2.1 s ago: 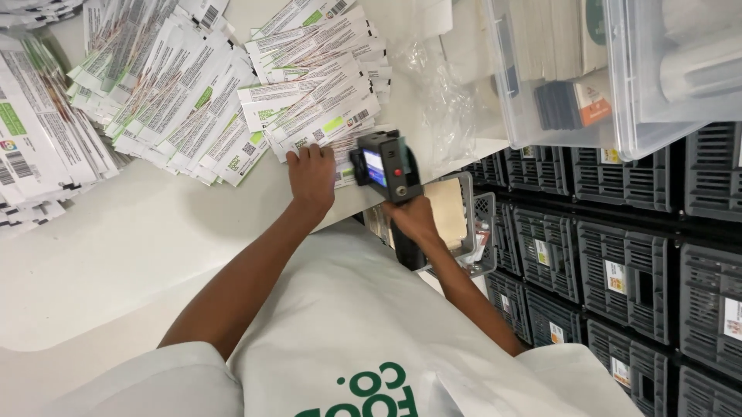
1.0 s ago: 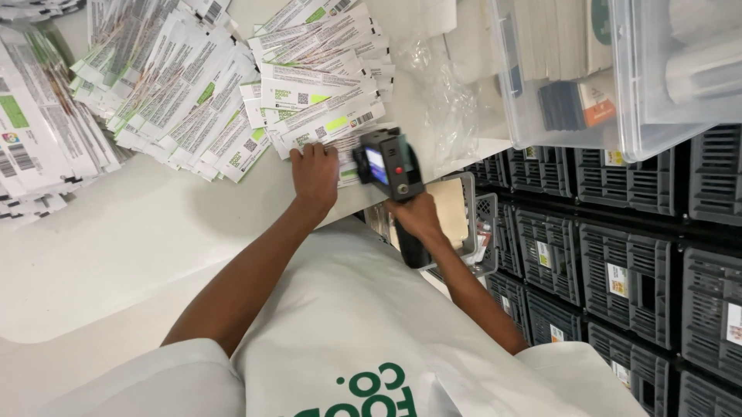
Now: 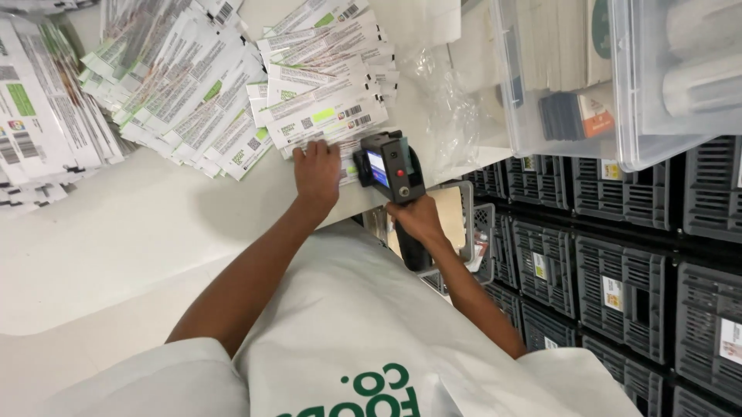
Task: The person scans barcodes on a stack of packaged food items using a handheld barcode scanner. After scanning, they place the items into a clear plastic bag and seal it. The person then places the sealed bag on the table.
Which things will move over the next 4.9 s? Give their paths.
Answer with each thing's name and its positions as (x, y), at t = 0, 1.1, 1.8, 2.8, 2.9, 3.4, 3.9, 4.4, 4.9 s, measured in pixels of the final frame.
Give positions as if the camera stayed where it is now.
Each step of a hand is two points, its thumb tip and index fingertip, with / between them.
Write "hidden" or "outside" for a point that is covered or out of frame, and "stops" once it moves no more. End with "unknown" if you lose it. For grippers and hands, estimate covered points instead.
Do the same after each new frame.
black handheld scanner: (392, 174) (444, 170) (444, 172) (414, 179) (413, 180) (413, 177) (406, 177) (401, 176) (395, 173)
stack of white and green food wrappers: (326, 93) (326, 93) (343, 54) (328, 79) stops
left hand: (333, 165)/(332, 156) (333, 160)/(335, 158) (348, 109)/(357, 81) (316, 161)/(315, 161) (311, 128)/(311, 118) (312, 157)/(310, 148) (315, 170)/(314, 161) (315, 178)/(313, 169) (310, 172)/(311, 162)
right hand: (387, 209)/(394, 219) (428, 200)/(428, 208) (419, 202)/(421, 212) (397, 214)/(400, 225) (395, 217)/(397, 229) (393, 212)/(395, 223) (391, 212)/(396, 223) (387, 210)/(393, 219) (383, 208)/(389, 221)

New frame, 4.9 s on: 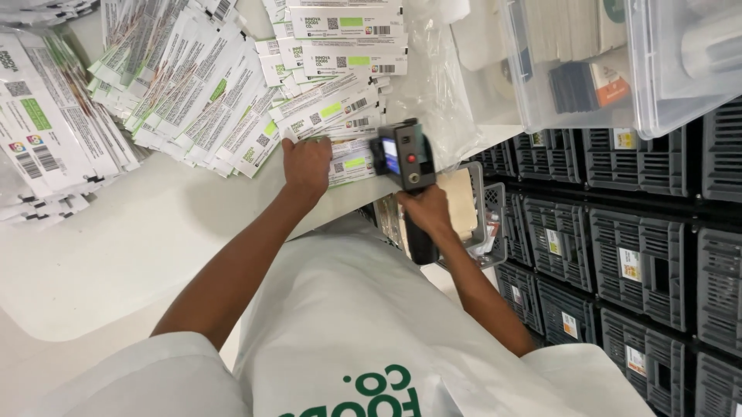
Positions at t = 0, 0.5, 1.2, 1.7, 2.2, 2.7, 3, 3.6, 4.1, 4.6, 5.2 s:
black handheld scanner: (406, 161) (400, 166) (418, 162) (415, 158) (408, 156) (386, 166) (411, 159) (403, 158) (425, 154) (387, 155) (418, 153)
left hand: (321, 167)/(321, 157) (323, 168)/(322, 156) (317, 156)/(316, 149) (321, 158)/(321, 151) (319, 162)/(320, 153) (322, 169)/(320, 155) (307, 132)/(304, 119) (308, 136)/(309, 123) (317, 143)/(319, 143) (328, 162)/(323, 146) (322, 177)/(319, 161)
right hand: (396, 197)/(403, 209) (388, 201)/(398, 209) (407, 198)/(412, 210) (404, 195)/(411, 203) (398, 194)/(405, 202) (384, 198)/(391, 204) (398, 196)/(403, 208) (392, 195)/(398, 209) (415, 192)/(417, 202) (379, 190)/(392, 190) (409, 192)/(412, 202)

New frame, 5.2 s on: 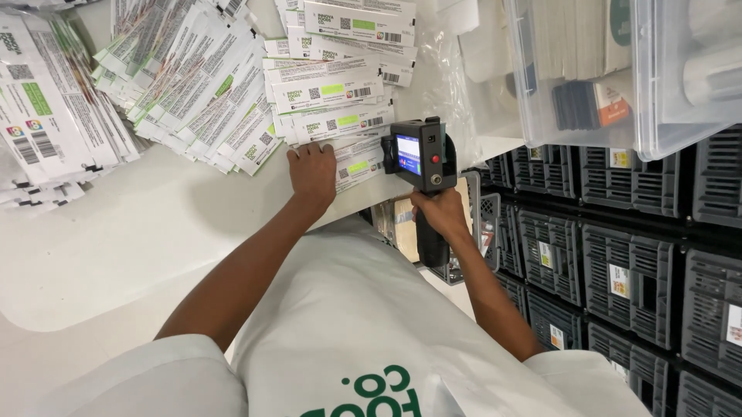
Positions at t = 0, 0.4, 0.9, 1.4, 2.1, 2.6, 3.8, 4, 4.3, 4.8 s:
black handheld scanner: (422, 161) (414, 162) (411, 158) (390, 164) (435, 162) (427, 132) (448, 37) (447, 31) (447, 27) (452, 18)
stack of white and green food wrappers: (339, 80) (339, 80) (339, 80) (339, 80) (348, 68) (363, 13) outside (363, 4) (361, 33) (368, 41)
left hand: (324, 178)/(323, 163) (303, 133)/(306, 125) (328, 182)/(328, 175) (323, 165)/(322, 152) (346, 116)/(357, 82) (402, 34)/outside outside outside (391, 53)/outside (381, 44)/(371, 24)
right hand: (411, 199)/(414, 209) (404, 197)/(410, 209) (402, 196)/(412, 205) (387, 201)/(395, 207) (416, 196)/(412, 186) (407, 167)/(404, 158) (404, 33)/(412, 28) (401, 17)/(413, 29) (406, 17)/(417, 31) (408, 14)/(416, 23)

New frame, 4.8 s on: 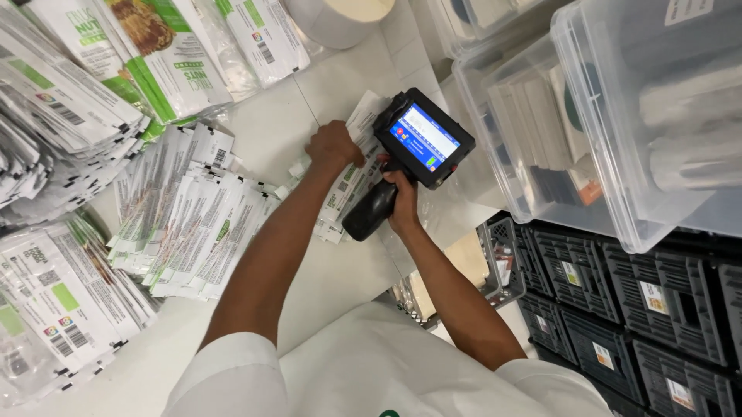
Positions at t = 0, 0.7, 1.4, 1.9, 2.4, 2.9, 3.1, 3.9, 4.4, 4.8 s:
black handheld scanner: (417, 147) (415, 130) (411, 110) stops
stack of white and green food wrappers: (345, 168) (325, 121) (363, 217) (360, 184) (377, 237) (374, 244) (356, 253) (388, 322) (443, 302) (482, 288)
clear plastic bag: (426, 237) (426, 237) (426, 237) (426, 237) (426, 237) (426, 237) (426, 237) (426, 237) (426, 237) (430, 253)
left hand: (359, 163)/(347, 145) (340, 111)/(306, 94) (368, 208)/(352, 190) (374, 200)/(349, 173) (376, 273)/(364, 208) (350, 257)/(366, 233) (353, 263)/(368, 257) (411, 354)/(361, 298) (461, 359)/(418, 299) (408, 254)/(411, 250)
right hand: (375, 163)/(384, 162) (383, 156)/(390, 147) (390, 140)/(402, 141) (379, 214)/(401, 155) (380, 267)/(388, 221) (392, 305)/(432, 237) (382, 287)/(387, 233) (380, 332)/(379, 292) (417, 294)/(430, 275) (471, 295)/(481, 269)

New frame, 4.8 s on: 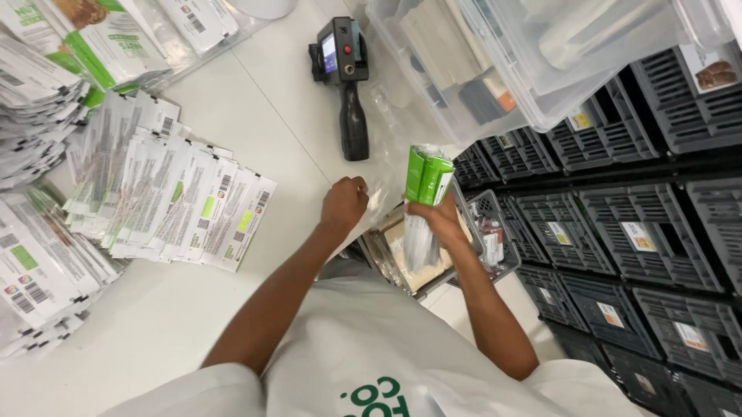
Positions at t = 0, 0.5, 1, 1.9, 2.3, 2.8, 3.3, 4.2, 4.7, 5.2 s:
stack of white and green food wrappers: (425, 206) (345, 214) (295, 239) (267, 247) (62, 274) (7, 280) stops
stack of white and green food wrappers: (172, 188) (172, 188) (172, 188) (172, 188) (172, 188) (184, 192) (225, 182) (258, 205) (258, 182) (286, 198)
clear plastic bag: (380, 191) (270, 176) (237, 186) (256, 233) (47, 257) outside stops
left hand: (358, 193)/(362, 190) (291, 214)/(230, 179) (212, 207)/(212, 198) (261, 262)/(218, 257) (68, 295)/(19, 294) (134, 168)/(44, 169) (222, 198)/(166, 180) (248, 235)/(222, 190) (259, 213)/(241, 185) (292, 240)/(273, 220)
right hand: (412, 209)/(422, 189) (320, 231)/(300, 208) (281, 285)/(260, 246) (239, 302)/(261, 233) (207, 270)/(200, 244) (235, 219)/(270, 200) (225, 198)/(244, 173) (248, 240)/(242, 173) (250, 224)/(286, 146) (255, 218)/(279, 185)

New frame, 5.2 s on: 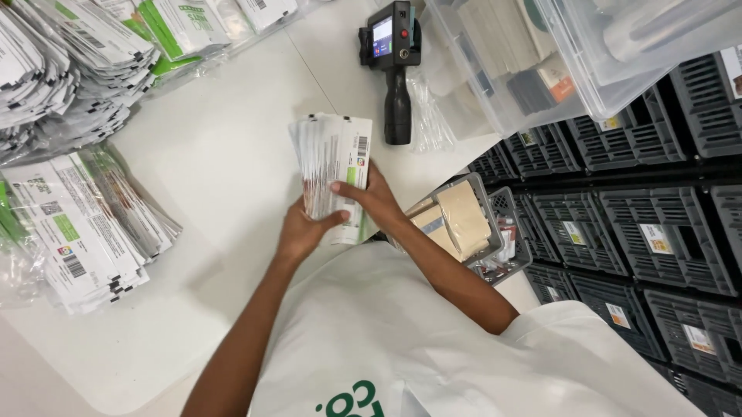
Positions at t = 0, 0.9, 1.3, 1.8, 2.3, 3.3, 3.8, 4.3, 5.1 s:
stack of white and green food wrappers: (334, 176) (388, 178) (456, 178) (482, 157) (401, 194) (317, 248) (174, 197) (130, 172) (124, 177)
clear plastic bag: (431, 116) (431, 116) (431, 116) (407, 104) (333, 169) (307, 212) (168, 176) (124, 161) (111, 166)
bagged pack of food wrappers: (267, 12) (267, 12) (267, 12) (267, 12) (267, 12) (267, 12) (267, 12) (267, 12) (265, 86)
left hand: (355, 212)/(330, 194) (386, 219)/(373, 209) (445, 144)/(430, 121) (439, 124)/(446, 121) (344, 170)/(333, 144) (335, 218)/(305, 222) (191, 202)/(129, 190) (196, 217)/(178, 182) (229, 103)/(242, 129)
right hand: (327, 187)/(343, 159) (353, 188)/(372, 169) (429, 177)/(437, 172) (456, 154)/(445, 149) (380, 206)/(358, 165) (309, 266)/(328, 213) (284, 231)/(283, 204) (299, 59)/(311, 52) (326, 63)/(328, 67)

